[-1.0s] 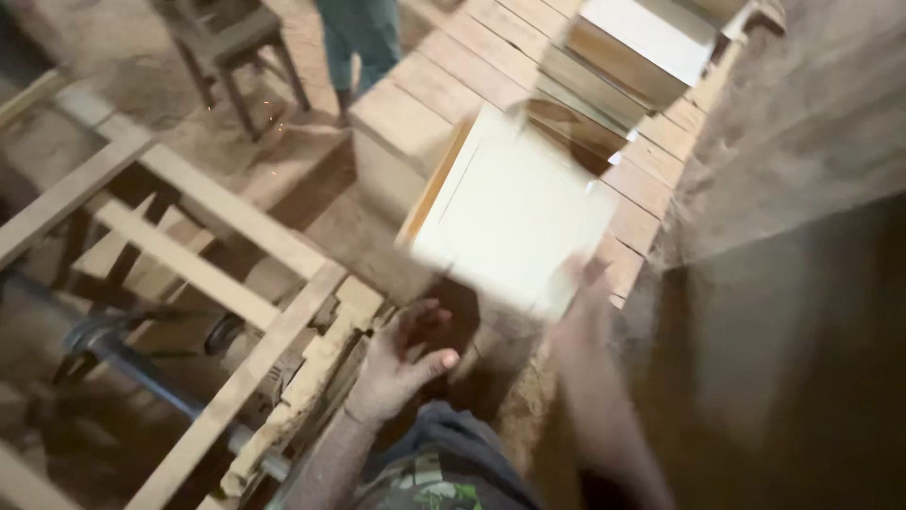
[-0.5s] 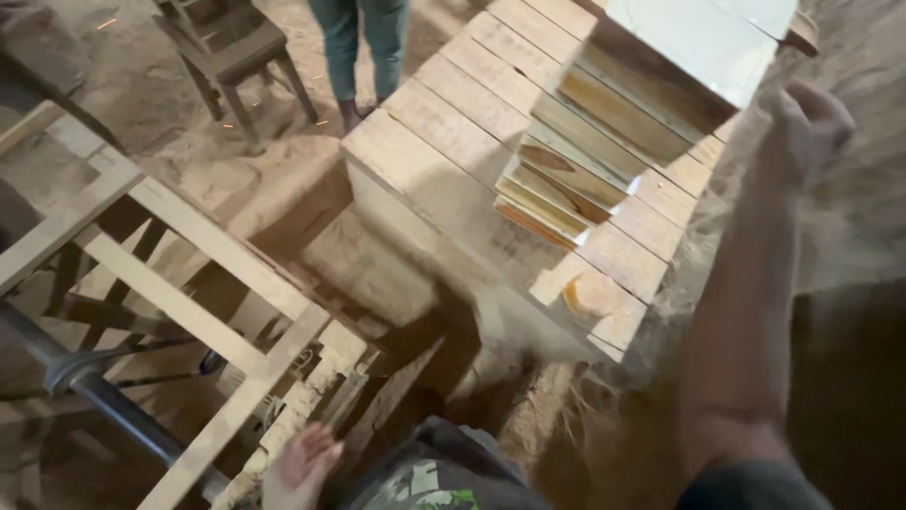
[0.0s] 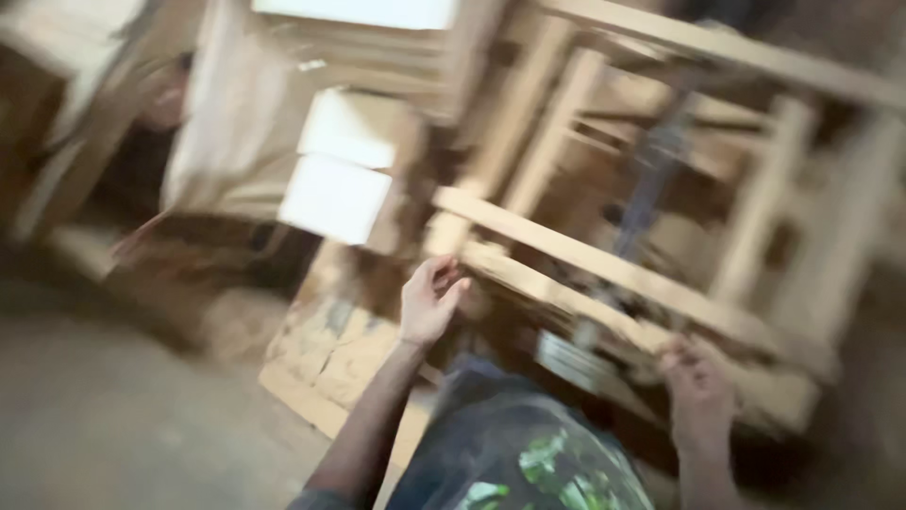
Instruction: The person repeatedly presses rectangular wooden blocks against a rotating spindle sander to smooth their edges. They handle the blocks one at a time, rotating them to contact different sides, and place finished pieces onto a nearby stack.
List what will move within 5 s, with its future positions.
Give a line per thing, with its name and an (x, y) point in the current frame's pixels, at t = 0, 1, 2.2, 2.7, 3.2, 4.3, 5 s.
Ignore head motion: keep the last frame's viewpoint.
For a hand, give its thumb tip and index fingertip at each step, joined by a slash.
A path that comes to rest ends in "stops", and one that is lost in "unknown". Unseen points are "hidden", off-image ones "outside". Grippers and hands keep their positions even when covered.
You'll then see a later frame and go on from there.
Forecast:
white-faced wooden block: (337, 201) (385, 286) outside outside outside outside outside
left hand: (458, 293)/(445, 271) (349, 297)/(345, 290) outside/(645, 496) outside outside/(665, 503) (609, 475)/(626, 486) outside/(653, 505)
right hand: (672, 365)/(678, 347) (422, 278)/(432, 264) outside outside outside outside outside

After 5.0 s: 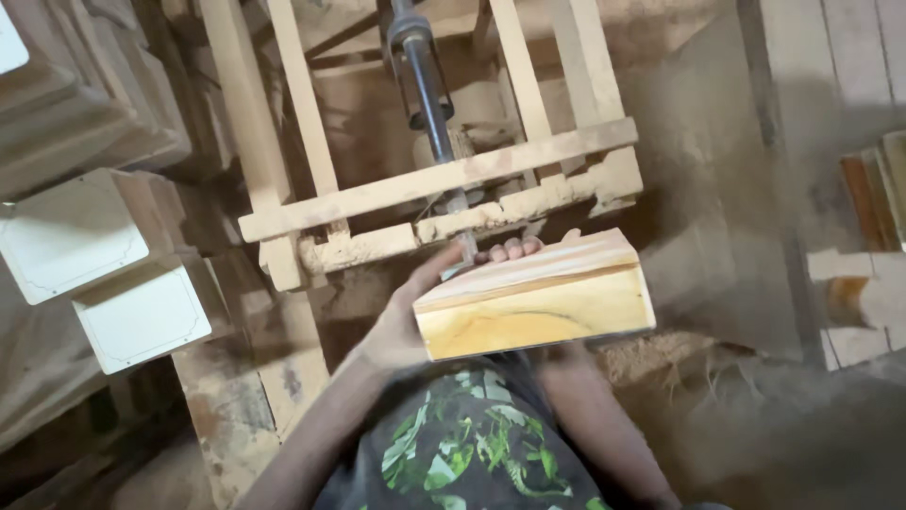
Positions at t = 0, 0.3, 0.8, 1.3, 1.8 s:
white-faced wooden block: (532, 297) (564, 263) (418, 290) (437, 276) (514, 321)
left hand: (463, 336)/(455, 250) (477, 256)/(496, 243) (382, 291)/(384, 266) (384, 250)/(408, 250) (472, 343)/(465, 244)
right hand: (615, 240)/(537, 249) (751, 232)/(643, 227) (485, 247)/(470, 252) (520, 238)/(495, 242) (582, 274)/(542, 262)

